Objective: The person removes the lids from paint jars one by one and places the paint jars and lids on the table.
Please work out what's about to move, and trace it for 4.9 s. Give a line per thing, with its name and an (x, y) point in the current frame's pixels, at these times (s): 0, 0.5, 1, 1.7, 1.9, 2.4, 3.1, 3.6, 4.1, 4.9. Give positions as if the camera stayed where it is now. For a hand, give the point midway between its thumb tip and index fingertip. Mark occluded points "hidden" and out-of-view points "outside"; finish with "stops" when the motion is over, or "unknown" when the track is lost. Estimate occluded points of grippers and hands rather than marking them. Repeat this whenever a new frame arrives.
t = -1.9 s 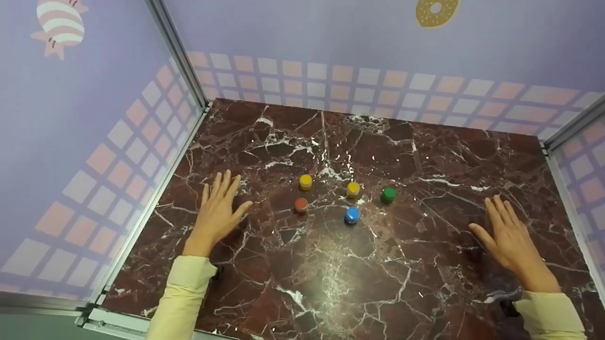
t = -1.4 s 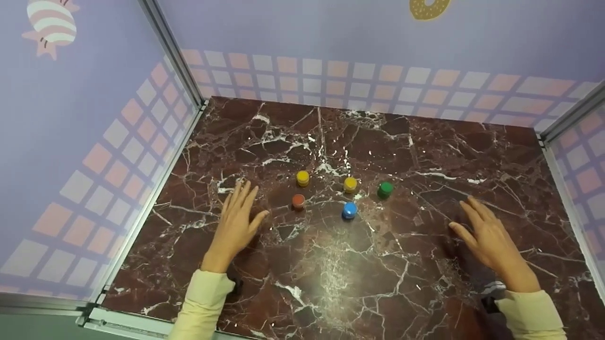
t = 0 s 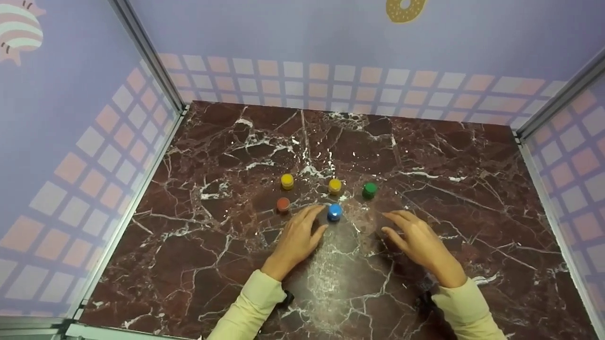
blue paint jar: (335, 214) (335, 214) (334, 214) (338, 217) (343, 223) (356, 235) hidden hidden hidden hidden
blue jar lid: (335, 210) (335, 210) (335, 209) (339, 214) (344, 220) (358, 232) (369, 246) (371, 252) stops
left hand: (322, 212) (328, 208) (332, 208) (336, 212) (341, 217) (355, 228) (360, 247) (368, 252) stops
right hand: (379, 217) (361, 217) (355, 217) (351, 217) (352, 217) (357, 222) (361, 240) (364, 247) stops

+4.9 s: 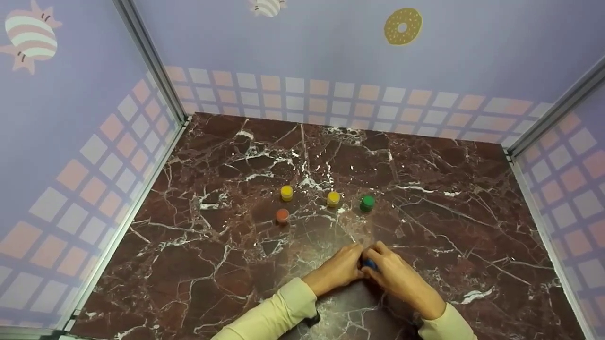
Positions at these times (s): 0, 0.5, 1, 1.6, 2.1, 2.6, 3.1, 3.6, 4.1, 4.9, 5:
right hand: (360, 261) (361, 265) (362, 262) (373, 243) (365, 257) (360, 260) (360, 265) (361, 259) (369, 243) (360, 258) (360, 259)

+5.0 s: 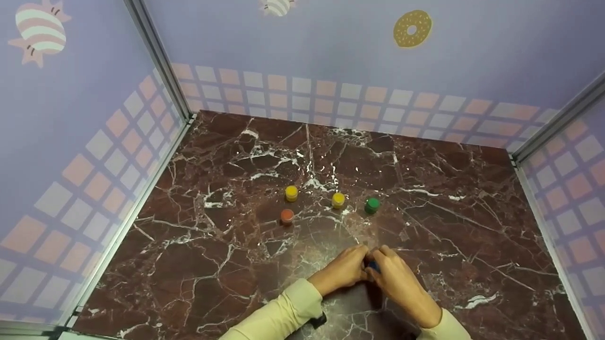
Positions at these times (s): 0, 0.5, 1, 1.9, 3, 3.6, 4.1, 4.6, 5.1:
right hand: (365, 262) (365, 266) (367, 269) (377, 247) (365, 258) (363, 260) (363, 267) (365, 269) (381, 244)

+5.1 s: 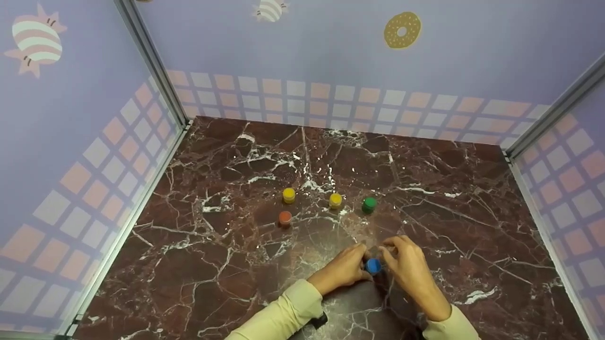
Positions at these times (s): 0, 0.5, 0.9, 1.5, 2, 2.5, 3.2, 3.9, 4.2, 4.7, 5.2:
right hand: (379, 242) (371, 249) (367, 257) (365, 260) (364, 263) (367, 267) (380, 238) (366, 255) (365, 258) (363, 260) (365, 265)

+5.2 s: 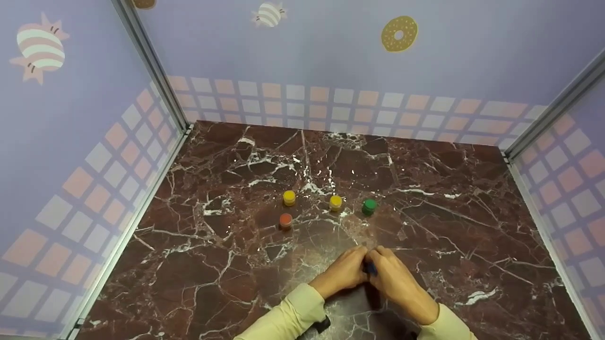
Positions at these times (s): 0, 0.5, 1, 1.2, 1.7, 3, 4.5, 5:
blue paint jar: hidden (370, 269) (373, 270) (374, 269) (375, 268) (387, 256) (411, 228) (410, 219)
blue jar lid: (372, 267) (375, 266) (385, 259) (396, 255) (415, 252) (437, 259) (448, 264) (448, 267)
left hand: (366, 266) (367, 267) (369, 267) (369, 265) (371, 265) (382, 253) (407, 226) (404, 216)
right hand: (365, 266) (365, 264) (379, 256) (388, 249) (412, 243) (434, 252) (446, 256) (444, 258)

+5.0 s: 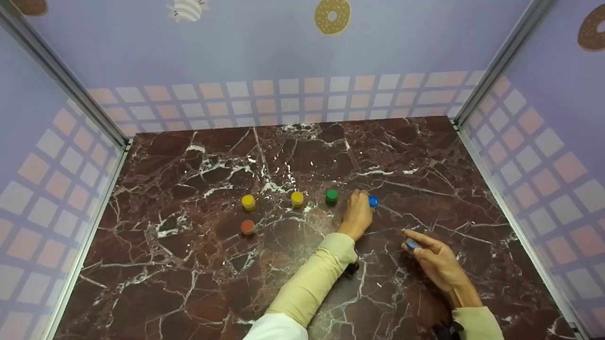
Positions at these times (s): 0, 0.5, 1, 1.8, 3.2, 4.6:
blue jar lid: (412, 245) (407, 249) (406, 241) (396, 230) (381, 220) (373, 218)
left hand: (366, 201) (366, 200) (365, 199) (363, 200) (324, 195) (328, 192)
right hand: (407, 237) (400, 241) (399, 235) (389, 225) (376, 215) (368, 215)

